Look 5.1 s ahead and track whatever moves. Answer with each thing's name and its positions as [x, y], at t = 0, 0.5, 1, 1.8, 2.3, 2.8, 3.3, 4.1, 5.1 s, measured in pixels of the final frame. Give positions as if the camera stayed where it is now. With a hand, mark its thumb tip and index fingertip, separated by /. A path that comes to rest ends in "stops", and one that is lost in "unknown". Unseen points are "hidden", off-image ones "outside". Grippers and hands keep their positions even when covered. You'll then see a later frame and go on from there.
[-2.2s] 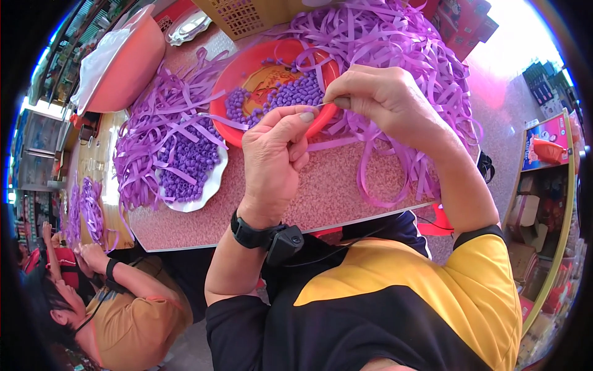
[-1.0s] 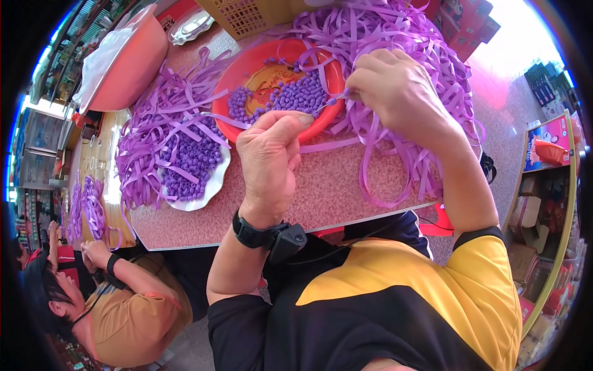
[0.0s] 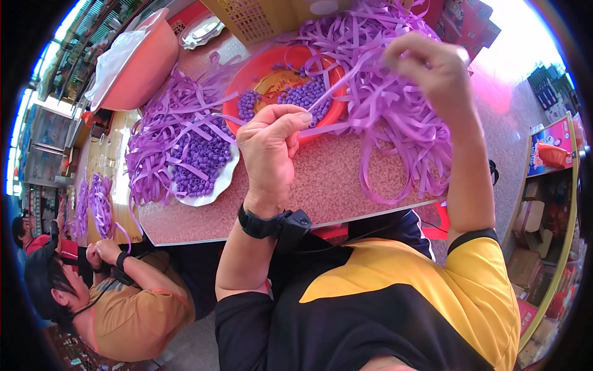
thin metal needle: hidden hidden hidden hidden [355, 74] [342, 79] [318, 109] [319, 118] [328, 108]
purple ribbon strip: [334, 89] [303, 81] [248, 34] [165, 102] hidden hidden hidden hidden hidden
small purple bead: hidden hidden hidden hidden hidden hidden [305, 109] [314, 119] hidden
left hand: [308, 116]/[306, 114] [271, 92]/[280, 96] [125, 40]/[121, 47] [124, 77]/[121, 78] [250, 76]/[249, 70] [254, 75]/[255, 75] [302, 113]/[300, 103] [311, 124]/[305, 113] [226, 153]/[223, 146]
right hand: [405, 62]/[398, 57] [414, 29]/[400, 30] [399, 38]/[389, 39] [380, 77]/[371, 77] [387, 80]/[382, 73] [375, 83]/[362, 77] [350, 109]/[340, 100] [339, 123]/[328, 118] [347, 113]/[336, 104]

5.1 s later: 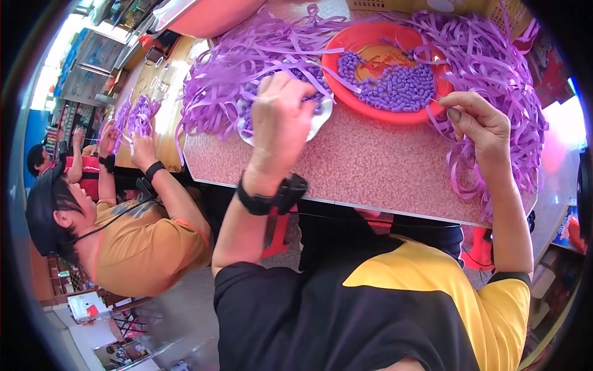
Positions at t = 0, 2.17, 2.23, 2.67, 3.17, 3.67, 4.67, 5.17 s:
thin metal needle: [435, 101] [423, 104] [423, 104] [422, 104] [423, 105] [423, 108] [478, 82] [494, 64]
purple ribbon strip: hidden [460, 191] [460, 191] [460, 191] [460, 191] [460, 191] [460, 191] [456, 143]
left hand: [314, 105]/[314, 97] [398, 97]/[408, 89] [398, 96]/[408, 89] [399, 99]/[407, 91] [399, 100]/[408, 97] [398, 103]/[408, 102] [455, 167]/[460, 152] [413, 119]/[425, 118]
right hand: [451, 114]/[443, 101] [447, 118]/[437, 107] [447, 119]/[437, 106] [447, 119]/[437, 108] [446, 117]/[440, 105] [445, 121]/[440, 108] [488, 100]/[481, 82] [501, 81]/[492, 73]

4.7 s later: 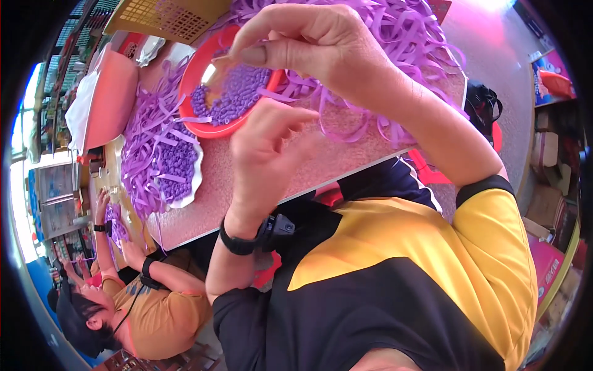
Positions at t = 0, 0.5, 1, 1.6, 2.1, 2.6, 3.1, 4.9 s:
thin metal needle: [222, 58] [254, 8] [235, 67] [224, 127] [237, 92] [239, 48] [250, 93] [254, 94]
purple ribbon strip: [337, 137] [276, 113] [218, 132] [286, 139] [259, 123] [264, 154] [258, 155] [256, 159]
left hand: [309, 126]/[306, 108] [221, 130]/[230, 120] [186, 162]/[192, 154] [244, 141]/[221, 100] [250, 111]/[254, 110] [248, 104]/[254, 104] [234, 106]/[241, 104] [249, 107]/[247, 102]
right hand: [246, 58]/[235, 48] [274, 14]/[263, 16] [230, 102]/[237, 108] [239, 121]/[247, 123] [250, 90]/[255, 94] [259, 56]/[252, 58] [272, 80]/[261, 77] [274, 90]/[268, 85]

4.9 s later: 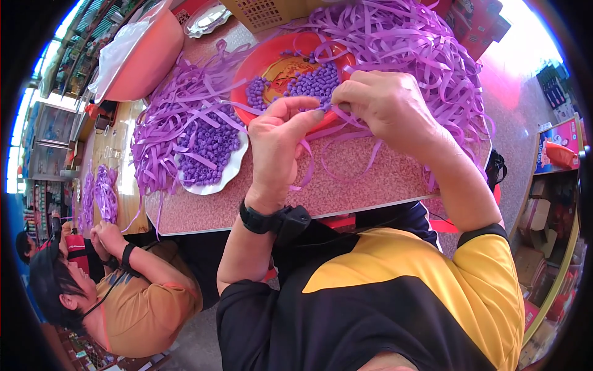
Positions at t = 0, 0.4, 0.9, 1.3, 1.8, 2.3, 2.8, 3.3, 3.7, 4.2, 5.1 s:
thin metal needle: [329, 105] [328, 108] [326, 103] [426, 3] [409, 13] [394, 23] [381, 33] [340, 64] [339, 74] [323, 87] [321, 102]
purple ribbon strip: [310, 167] [309, 158] [303, 157] [308, 71] [312, 112] [236, 60] [157, 114] hidden hidden hidden hidden
left hand: [320, 115]/[318, 110] [325, 117]/[320, 108] [316, 112]/[311, 105] [251, 127]/[251, 127] [253, 43]/[282, 60] [128, 74]/[127, 76] [119, 97]/[115, 98] [274, 107]/[273, 101] [282, 101]/[280, 97] [289, 95]/[303, 86] [288, 97]/[296, 86]
right hand: [348, 108]/[346, 102] [350, 104]/[345, 97] [355, 95]/[347, 91] [445, 22]/[438, 5] [350, 116]/[343, 125] [387, 42]/[376, 41] [405, 34]/[396, 27] [373, 65]/[361, 58] [366, 75]/[357, 67] [354, 86]/[342, 78] [349, 100]/[338, 93]

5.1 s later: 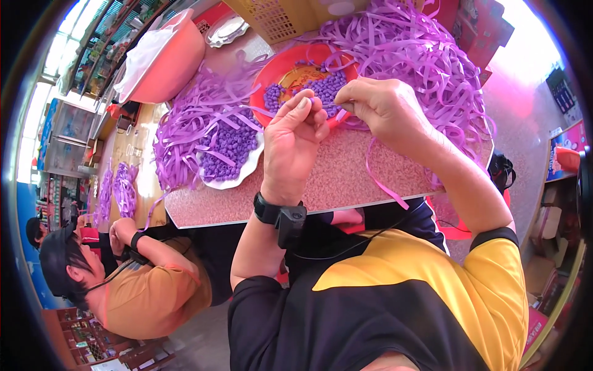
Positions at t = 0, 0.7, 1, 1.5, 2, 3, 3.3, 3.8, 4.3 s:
thin metal needle: [329, 106] [330, 111] [329, 114] [326, 119] [326, 126] [321, 138] [326, 134] [332, 115] [339, 94]
small purple bead: [310, 99] [321, 112] [333, 114] hidden hidden hidden hidden hidden hidden
small purple bead: hidden hidden hidden hidden hidden [309, 142] [309, 139] [316, 112] hidden
left hand: [300, 101]/[308, 92] [310, 115]/[314, 105] [325, 126]/[325, 117] [266, 164]/[254, 147] [263, 162]/[252, 153] [317, 147]/[314, 133] [316, 143]/[317, 131] [316, 121]/[319, 112] [377, 193]/[381, 185]
right hand: [354, 104]/[344, 98] [350, 111]/[344, 106] [343, 114]/[335, 109] [346, 119]/[343, 115] [348, 124]/[343, 119] [347, 133]/[337, 129] [345, 132]/[331, 123] [342, 110]/[322, 102] [347, 101]/[333, 91]

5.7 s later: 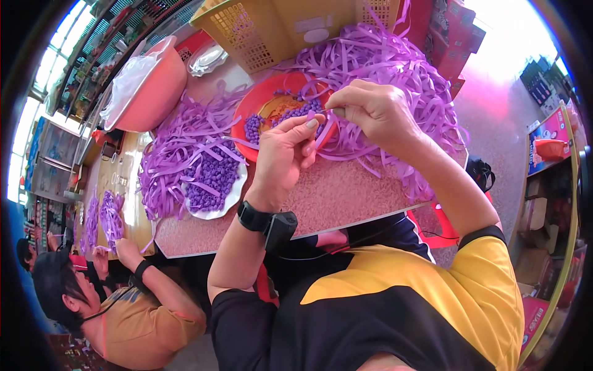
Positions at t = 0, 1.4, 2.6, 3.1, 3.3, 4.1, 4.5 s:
thin metal needle: [324, 111] [329, 128] [325, 137] [373, 71] [389, 50] hidden hidden
purple ribbon strip: [324, 133] [323, 136] [340, 153] [313, 118] [324, 87] [305, 56] [275, 134]
left hand: [310, 120]/[320, 118] [309, 134]/[311, 132] [332, 148]/[323, 131] [291, 132]/[288, 130] [275, 124]/[272, 126] [240, 93]/[251, 98] [252, 99]/[262, 92]
right hand: [344, 107]/[336, 102] [343, 126]/[328, 115] [345, 133]/[337, 130] [370, 102]/[362, 98] [398, 59]/[395, 55] [419, 56]/[408, 51] [365, 95]/[343, 83]

